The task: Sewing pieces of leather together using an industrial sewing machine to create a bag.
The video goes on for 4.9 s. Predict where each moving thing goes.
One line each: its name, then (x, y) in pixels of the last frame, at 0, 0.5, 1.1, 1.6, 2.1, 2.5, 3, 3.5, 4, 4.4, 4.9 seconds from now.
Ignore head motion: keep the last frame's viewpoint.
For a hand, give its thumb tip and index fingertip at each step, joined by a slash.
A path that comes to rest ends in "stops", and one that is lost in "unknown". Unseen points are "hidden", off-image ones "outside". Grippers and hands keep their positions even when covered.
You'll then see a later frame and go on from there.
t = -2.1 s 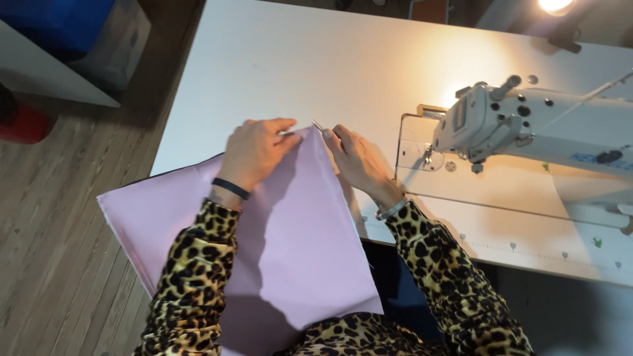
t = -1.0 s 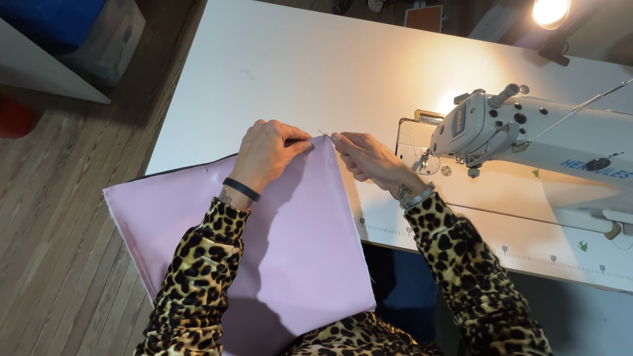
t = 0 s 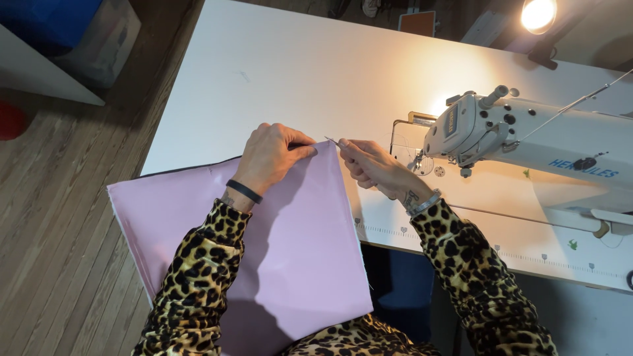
pink and blue leather bag: (255, 249) (254, 250) (251, 236) (276, 228) (284, 236) (278, 237) (268, 224) (266, 238) (272, 230) (249, 159) (257, 138)
blue thread snips: (340, 145) (351, 142) (393, 174) (421, 215) (395, 171) (393, 161) (439, 207) (494, 216) stops
left hand: (312, 150)/(312, 145) (314, 152)/(309, 137) (126, 185)/(120, 185) (297, 133)/(309, 127) (334, 154)/(354, 140) (333, 155)/(350, 139) (304, 141)/(324, 128) (189, 180)/(171, 176) (213, 179)/(189, 177) (72, 84)/(65, 90) (100, 142)/(99, 127)
right hand: (342, 140)/(356, 162) (353, 141)/(363, 163) (399, 178)/(398, 196) (421, 220)/(426, 217) (409, 180)/(403, 193) (403, 168)/(401, 187) (436, 216)/(445, 217) (436, 246)/(451, 229) (366, 209)/(377, 178) (410, 169)/(429, 139) (384, 142)/(385, 139)

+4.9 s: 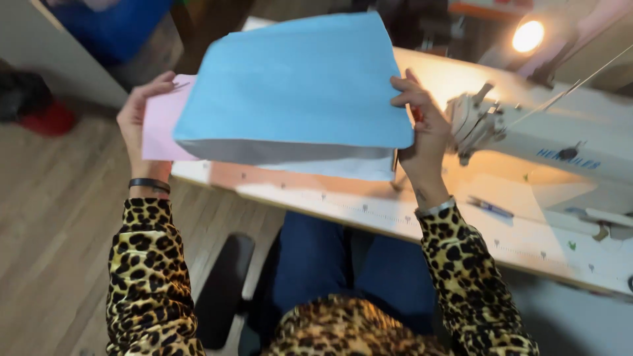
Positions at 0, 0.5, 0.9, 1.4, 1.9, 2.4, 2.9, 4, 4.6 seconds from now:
pink and blue leather bag: (287, 99) (279, 115) (287, 114) (281, 119) (291, 107) (287, 110) (287, 110) (287, 109) (280, 114)
left hand: (158, 95)/(160, 82) (167, 150)/(166, 140) (211, 173)/(201, 170) (216, 172)/(214, 176) (231, 162)/(219, 161) (228, 165)/(218, 163) (227, 166)/(218, 161) (227, 165)/(218, 161) (210, 161)/(197, 153)
right hand: (392, 108)/(393, 104) (390, 169)/(393, 153) (362, 176)/(369, 159) (366, 175)/(373, 158) (357, 178)/(357, 152) (354, 177)/(353, 154) (354, 178)/(353, 155) (354, 178)/(354, 154) (346, 188)/(338, 176)

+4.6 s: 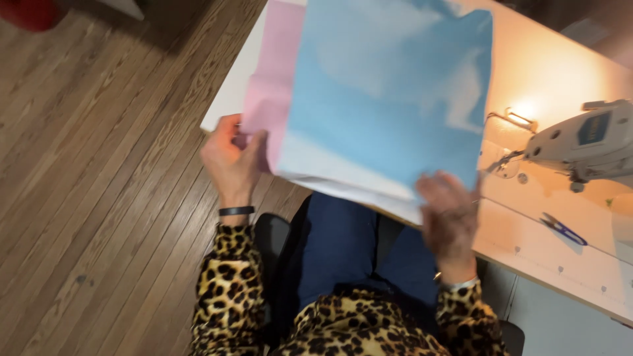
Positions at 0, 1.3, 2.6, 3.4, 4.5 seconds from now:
pink and blue leather bag: (374, 99) (337, 88) (321, 62) stops
left hand: (266, 134)/(250, 120) (303, 83)/(348, 50) (242, 126)/(232, 114) (247, 123)/(234, 115) (251, 122)/(238, 113)
right hand: (422, 200)/(418, 185) (442, 186)/(463, 162) (443, 204)/(452, 189) (436, 211)/(458, 228) (434, 214)/(456, 230)

